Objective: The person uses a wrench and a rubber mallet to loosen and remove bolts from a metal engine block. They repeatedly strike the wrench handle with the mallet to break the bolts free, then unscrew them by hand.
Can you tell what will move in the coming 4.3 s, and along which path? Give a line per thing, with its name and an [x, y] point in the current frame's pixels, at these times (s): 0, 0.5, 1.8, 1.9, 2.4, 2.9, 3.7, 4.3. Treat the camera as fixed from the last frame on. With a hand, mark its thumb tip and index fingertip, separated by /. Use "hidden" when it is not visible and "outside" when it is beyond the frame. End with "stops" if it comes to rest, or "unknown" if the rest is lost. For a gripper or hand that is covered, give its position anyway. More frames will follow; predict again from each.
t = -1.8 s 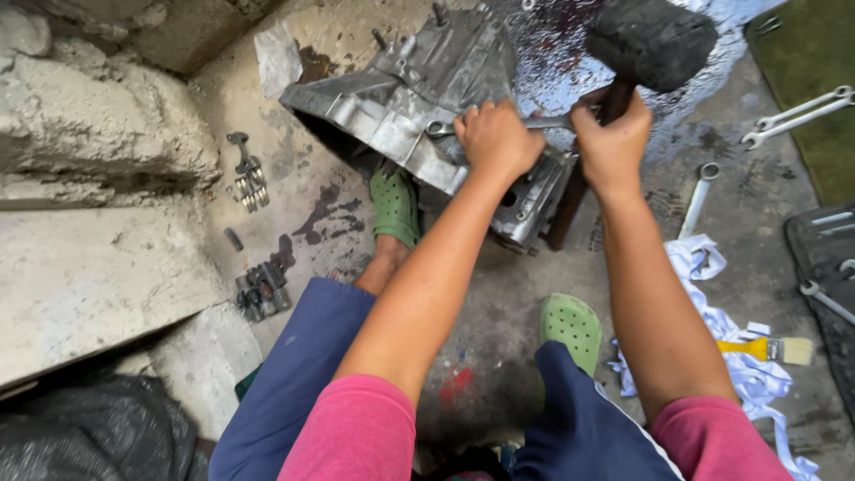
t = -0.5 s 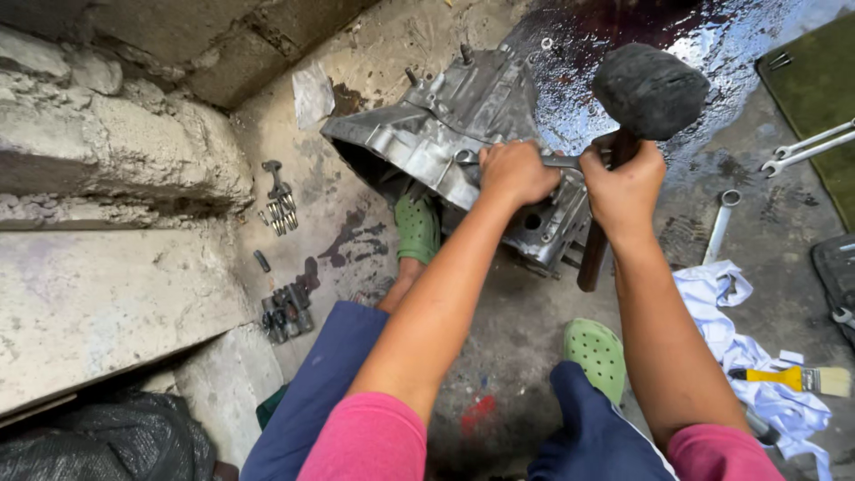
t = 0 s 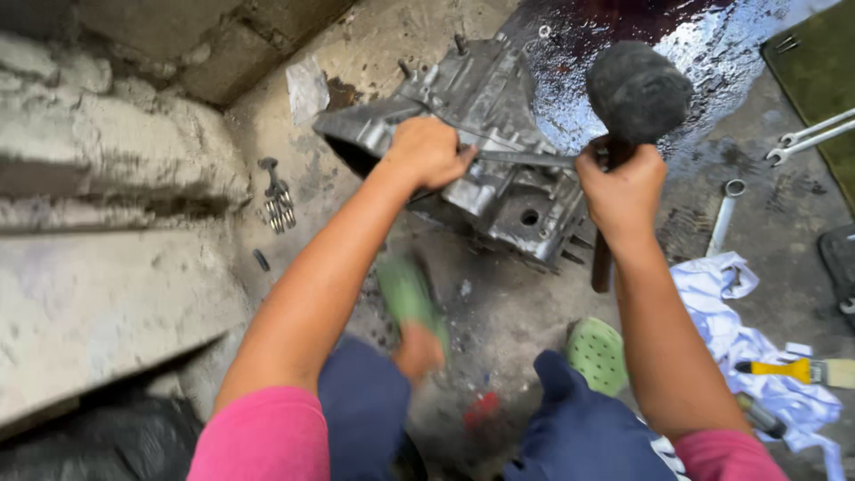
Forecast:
black rubber mallet: [633, 110] [631, 136] [655, 137] [663, 135] [636, 287] [661, 245] [657, 235] [655, 262]
large silver combination wrench: [524, 159] [529, 173] [543, 168] [545, 168] stops
left hand: [478, 153]/[449, 155] [475, 168]/[472, 153] [578, 194]/[573, 168] [577, 193]/[575, 168] [558, 194]/[570, 163] [559, 194]/[572, 156] [563, 187]/[571, 152] [562, 197]/[568, 163]
right hand: [590, 151]/[598, 151] [587, 164]/[597, 160] [607, 164]/[622, 165] [610, 163]/[625, 165] [620, 260]/[623, 247] [619, 235]/[617, 233] [631, 233]/[632, 223] [615, 247]/[615, 236]

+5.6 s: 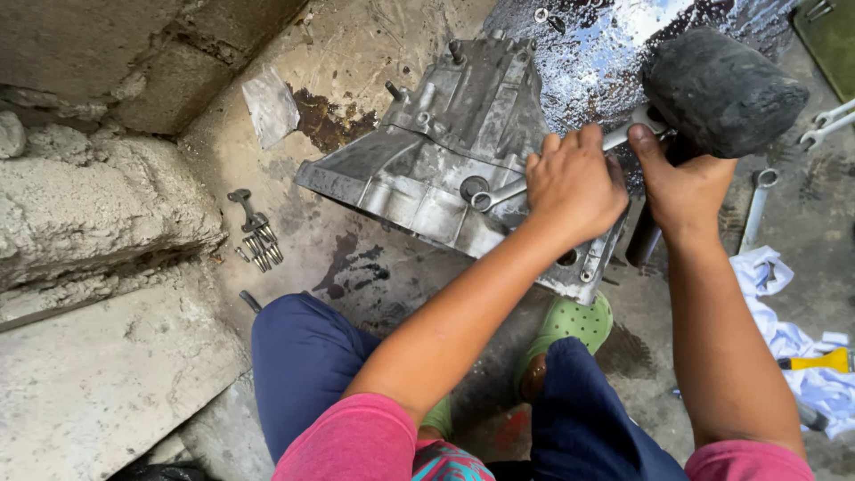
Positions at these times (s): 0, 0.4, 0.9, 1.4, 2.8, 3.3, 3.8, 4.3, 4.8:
black rubber mallet: [716, 107] [701, 74] [666, 39] [695, 88] [688, 314] stops
large silver combination wrench: [568, 163] [565, 145] [557, 132] [563, 155] [562, 246] [529, 249] [517, 233] [523, 238] [535, 229]
grey metal engine block: [474, 160] [474, 160] [474, 160] [474, 160] [469, 156] [477, 174] [488, 178] stops
left hand: [613, 165]/[596, 147] [604, 159]/[590, 129] [602, 158]/[563, 119] [605, 177]/[579, 140] [552, 251]/[551, 235] [508, 250]/[528, 193] [448, 118]/[434, 84] [448, 124]/[436, 94] [465, 135]/[452, 96]
right hand: [638, 134]/[671, 110] [617, 113]/[638, 93] [598, 95]/[623, 90] [617, 128]/[640, 114] [561, 261]/[573, 262] [539, 287]/[541, 279] [540, 266]/[529, 280] [543, 255]/[542, 278] [552, 241]/[565, 282]

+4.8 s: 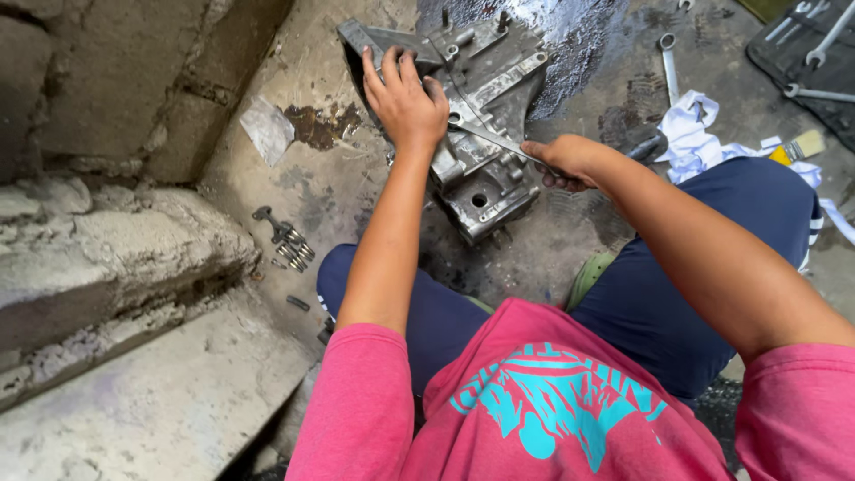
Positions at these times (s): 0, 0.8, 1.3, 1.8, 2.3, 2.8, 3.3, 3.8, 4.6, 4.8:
large silver combination wrench: [505, 143] [506, 146] [538, 126] [499, 149] [498, 153] [504, 150] [596, 97] [513, 134] [513, 134] [506, 119]
grey metal engine block: [457, 114] [459, 115] [455, 111] [450, 109] [449, 104] [452, 105] [451, 114] [450, 110] [446, 110] [443, 104]
left hand: [427, 78]/[408, 52] [467, 125]/[458, 112] [485, 169]/[472, 174] stops
right hand: [522, 147]/[543, 176] [522, 143]/[537, 163] [546, 125]/[569, 149] [510, 160]/[533, 174] [505, 169]/[526, 180] [531, 167]/[537, 168] [603, 111]/[624, 115] [516, 143]/[541, 146] [517, 141]/[548, 142] [517, 128]/[547, 123]

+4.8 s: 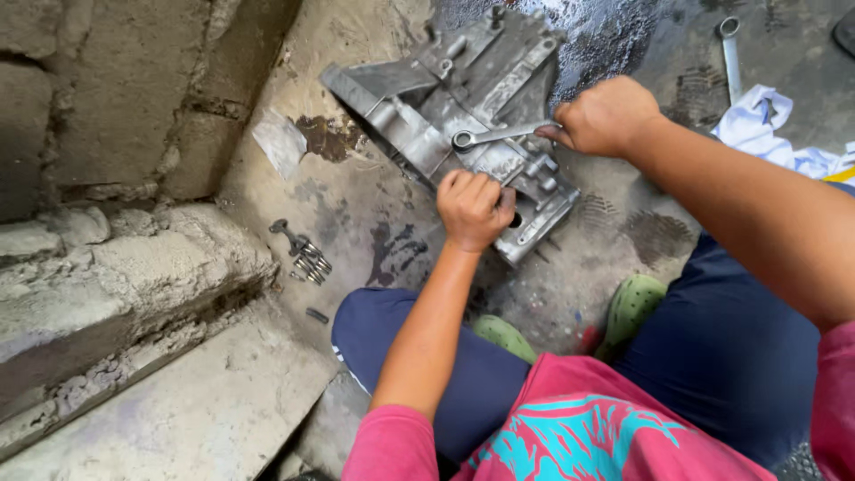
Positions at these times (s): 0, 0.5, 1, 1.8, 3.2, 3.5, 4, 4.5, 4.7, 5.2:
black rubber mallet: [690, 173] [690, 173] [690, 173] hidden [646, 149] [642, 152] [641, 163] [655, 175] [645, 158] [650, 85]
left hand: [510, 188]/[493, 202] [513, 186]/[497, 205] [516, 185]/[500, 171] [543, 137]/[502, 134] [566, 94]/[556, 105] [560, 95]/[552, 103] [559, 99]/[555, 105] [561, 104]/[557, 105] [560, 107]/[554, 104] [553, 88]/[546, 108]
right hand: [545, 140]/[580, 131] [543, 137]/[584, 125] [541, 134]/[577, 124] [552, 92]/[578, 99] [635, 161]/[645, 156] [604, 154]/[614, 160] [589, 164]/[587, 158] [595, 160]/[597, 168] [595, 158]/[598, 167] [596, 96]/[606, 101]

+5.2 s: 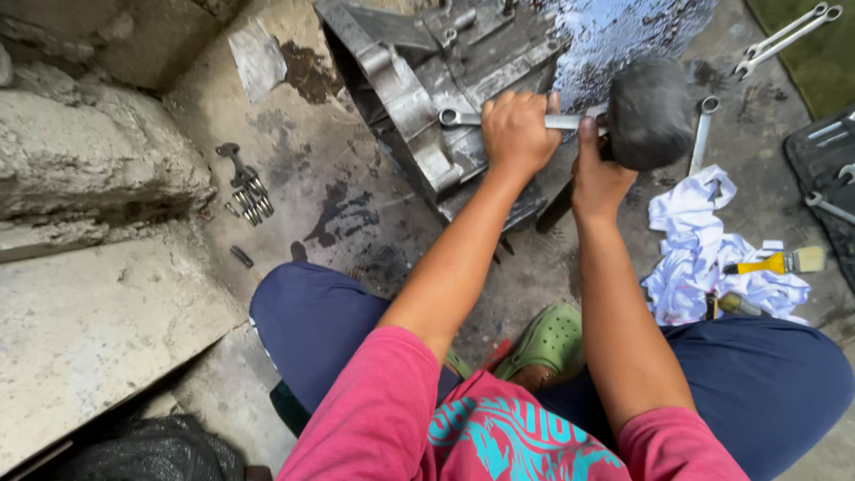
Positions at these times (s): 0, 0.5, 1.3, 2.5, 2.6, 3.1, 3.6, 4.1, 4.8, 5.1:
black rubber mallet: [643, 123] [645, 110] [632, 117] [623, 176] [629, 179] [600, 184] [588, 188] [599, 184] [847, 40] [758, 109]
large silver combination wrench: [530, 120] [528, 124] [532, 126] [528, 120] [529, 117] [528, 121] [532, 118] [533, 117] [525, 86] [524, 94]
left hand: [555, 99]/[542, 117] [552, 125]/[534, 125] [551, 114]/[529, 126] [548, 113]/[536, 117] [547, 113]/[536, 115] [545, 116]/[535, 120] [544, 108]/[532, 115] [542, 116]/[531, 116] [540, 87]/[528, 85] [536, 96]/[527, 91]
right hand: [591, 119]/[597, 128] [582, 115]/[590, 132] [578, 124]/[589, 141] [602, 170]/[615, 163] [602, 166]/[607, 161] [570, 169]/[569, 174] [565, 161]/[571, 149] [562, 149]/[568, 138] [795, 102]/[796, 97] [704, 143]/[712, 134]

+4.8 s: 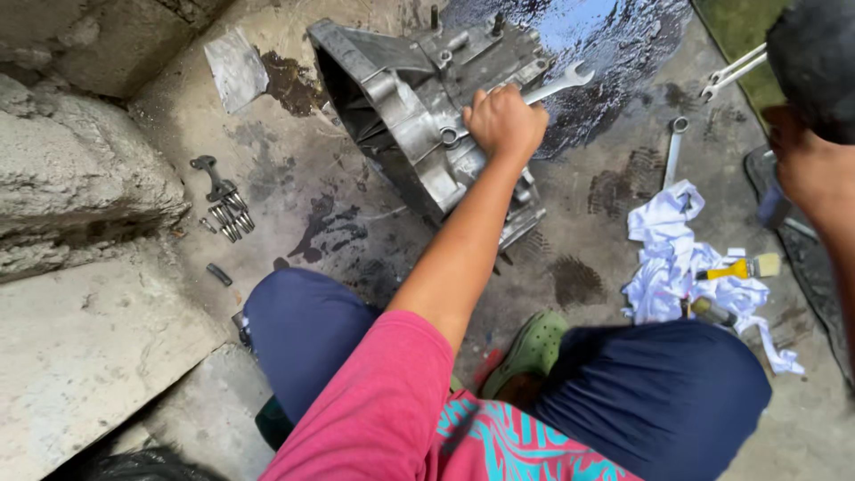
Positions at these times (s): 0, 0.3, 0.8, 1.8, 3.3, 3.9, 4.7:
black rubber mallet: [815, 73] [736, 133] [597, 129] [572, 133] [606, 131] [616, 143] [608, 217]
large silver combination wrench: [518, 104] [517, 112] [495, 118] [485, 120] [506, 152] [507, 154] [519, 150]
left hand: [533, 106]/[521, 103] [529, 115]/[519, 109] [512, 122]/[494, 107] [505, 122]/[486, 108] [530, 153]/[507, 162] [523, 164]/[517, 152] [533, 165]/[520, 154]
right hand: [769, 128]/[770, 123] [687, 164]/[694, 154] [570, 146]/[574, 152] [546, 158]/[546, 167] [563, 144]/[553, 145] [572, 161]/[562, 151] [577, 214]/[581, 208]

